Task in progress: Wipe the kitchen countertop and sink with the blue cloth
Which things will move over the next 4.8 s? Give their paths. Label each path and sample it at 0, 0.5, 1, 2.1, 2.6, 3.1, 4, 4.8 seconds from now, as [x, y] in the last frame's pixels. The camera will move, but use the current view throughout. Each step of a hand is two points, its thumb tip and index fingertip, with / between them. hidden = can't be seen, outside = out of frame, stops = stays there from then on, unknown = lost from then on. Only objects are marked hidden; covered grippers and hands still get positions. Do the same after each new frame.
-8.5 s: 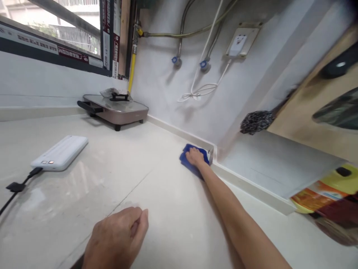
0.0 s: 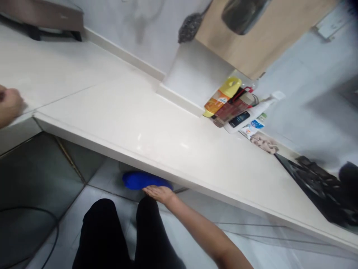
blue cloth: [145, 181] hidden hidden [237, 209] [231, 206] [233, 206] [286, 225] [262, 228]

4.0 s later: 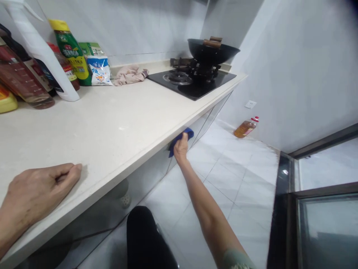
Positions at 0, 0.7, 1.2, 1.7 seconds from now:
blue cloth: [180, 140] [165, 168] [196, 135] [161, 85]
left hand: [80, 168]/[76, 173] [78, 169]/[78, 169] [79, 170]/[81, 171] [79, 171]/[80, 182]
right hand: [181, 140]/[182, 131] [181, 156]/[181, 156] [212, 127]/[212, 120] [175, 73]/[165, 62]

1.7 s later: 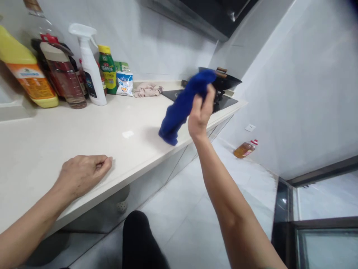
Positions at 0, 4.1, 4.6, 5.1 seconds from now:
blue cloth: [183, 105] hidden [108, 220] [52, 266]
left hand: [110, 161]/[106, 172] [32, 198]/[27, 215] outside unknown

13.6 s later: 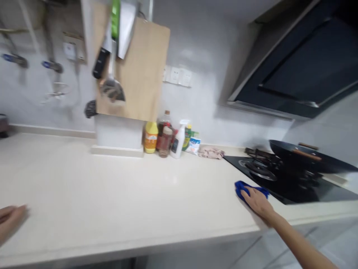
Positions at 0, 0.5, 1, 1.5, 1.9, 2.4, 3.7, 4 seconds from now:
blue cloth: hidden [143, 211] [30, 203] [63, 168] [84, 170] [27, 237] hidden hidden

